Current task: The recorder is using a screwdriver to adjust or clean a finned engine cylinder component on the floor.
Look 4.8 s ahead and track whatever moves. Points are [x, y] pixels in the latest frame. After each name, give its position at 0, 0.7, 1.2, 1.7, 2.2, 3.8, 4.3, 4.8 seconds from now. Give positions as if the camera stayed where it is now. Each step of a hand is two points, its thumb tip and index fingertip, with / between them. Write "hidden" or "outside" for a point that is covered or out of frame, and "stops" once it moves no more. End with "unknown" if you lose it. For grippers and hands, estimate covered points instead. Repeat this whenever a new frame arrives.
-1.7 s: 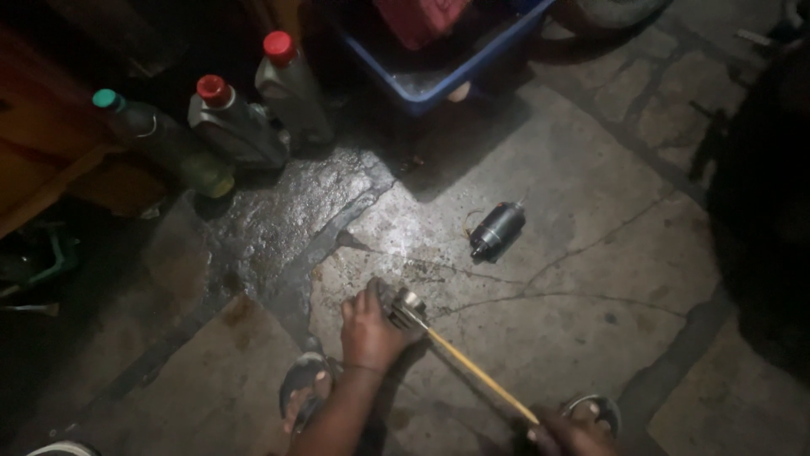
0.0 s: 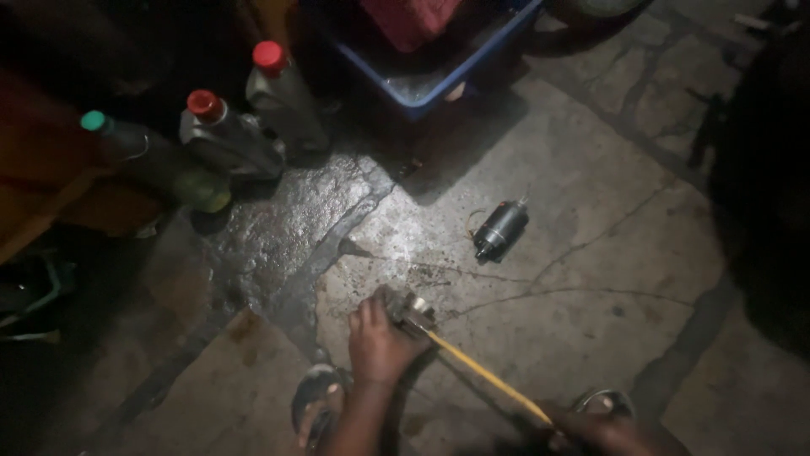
yellow-shafted screwdriver: [509, 390] [518, 377] [507, 377] [496, 377] [501, 375] hidden hidden hidden
finned metal engine cylinder: [410, 315] [419, 309] [421, 305] [426, 304] [427, 305] [413, 330] [426, 335] [421, 326]
left hand: [431, 338]/[380, 286] [436, 336]/[388, 279] [438, 332]/[390, 275] [443, 333]/[395, 276] [447, 341]/[397, 269] [406, 290]/[414, 294] [416, 281]/[403, 276] [392, 300]/[398, 294]
right hand: [572, 434]/[549, 418] [590, 442]/[561, 396] unknown

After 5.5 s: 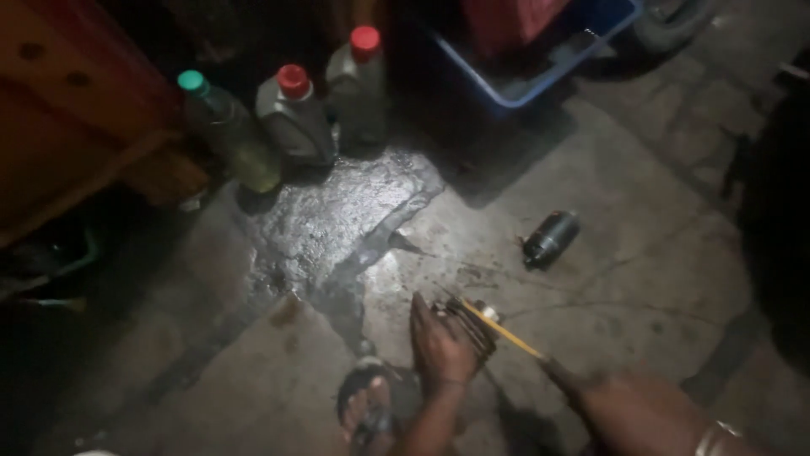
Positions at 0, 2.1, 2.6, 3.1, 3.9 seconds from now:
yellow-shafted screwdriver: [524, 347] hidden [539, 345] [540, 348] [542, 354]
finned metal engine cylinder: [468, 327] [462, 316] [466, 303] [467, 303] [463, 314]
left hand: [445, 316]/[419, 291] [480, 322]/[436, 293] [476, 307]/[442, 280] [476, 305]/[443, 278] [471, 300]/[437, 292]

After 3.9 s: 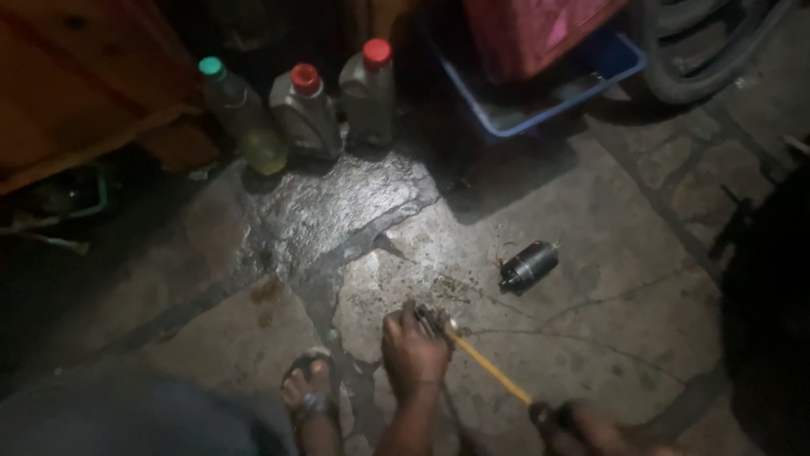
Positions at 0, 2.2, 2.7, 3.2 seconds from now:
yellow-shafted screwdriver: [504, 380] hidden [555, 321] [534, 350]
left hand: [442, 314]/[412, 301] [445, 311]/[416, 305] [459, 320]/[395, 297] [457, 315]/[400, 299]

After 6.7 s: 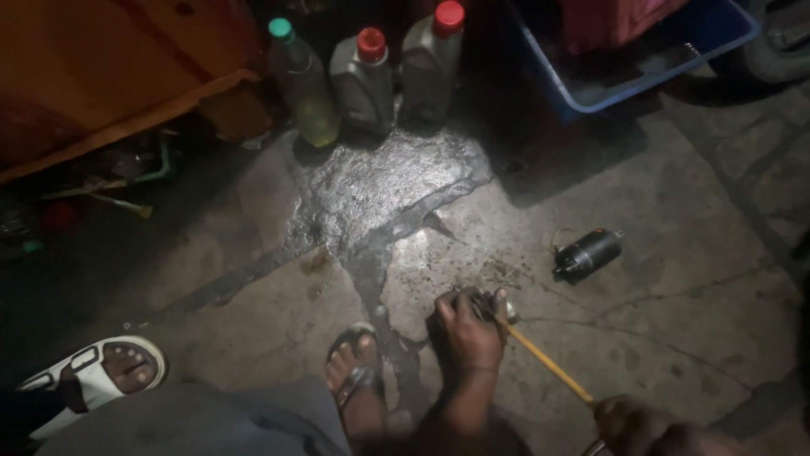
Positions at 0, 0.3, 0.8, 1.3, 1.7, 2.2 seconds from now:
yellow-shafted screwdriver: [563, 376] [583, 379] [561, 395] [573, 412] [553, 432] [587, 395]
left hand: [504, 297]/[476, 295] [514, 310]/[465, 287] [516, 318]/[461, 288] [523, 334]/[473, 291] [519, 339]/[474, 299] [521, 339]/[467, 287]

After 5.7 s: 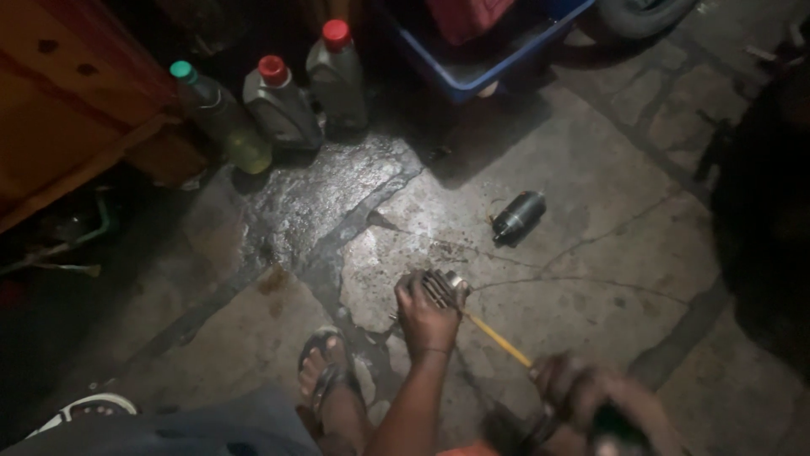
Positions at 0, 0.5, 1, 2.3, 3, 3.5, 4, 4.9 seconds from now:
yellow-shafted screwdriver: hidden [496, 319] [482, 287] [475, 287] [502, 327] [512, 316] [497, 323] [420, 229]
left hand: [463, 286]/[420, 270] [464, 287]/[420, 269] [465, 291]/[423, 267] [465, 292]/[424, 266] [465, 287]/[426, 269] [461, 288]/[425, 270] [465, 283]/[424, 271] [470, 309]/[427, 268]

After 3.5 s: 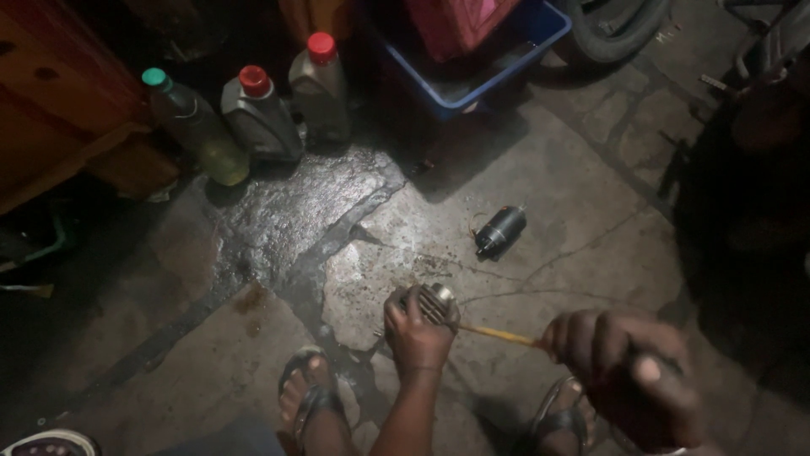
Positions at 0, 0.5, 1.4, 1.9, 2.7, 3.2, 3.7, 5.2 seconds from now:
yellow-shafted screwdriver: [515, 338] [502, 346] [419, 251] [435, 275] [474, 315] [490, 344] [462, 299] [497, 353]
left hand: [452, 305]/[415, 288] [456, 301]/[414, 289] [461, 326]/[417, 286] [458, 324]/[412, 284] [455, 310]/[415, 288] [448, 307]/[411, 283] [449, 310]/[411, 284] [458, 316]/[415, 286]
right hand: [651, 366]/[617, 387] [614, 410]/[601, 420] [344, 161]/[381, 192] [384, 193]/[389, 223] [529, 309]/[516, 323] [534, 387]/[540, 385] [452, 247]/[451, 270] [558, 367]/[560, 374]

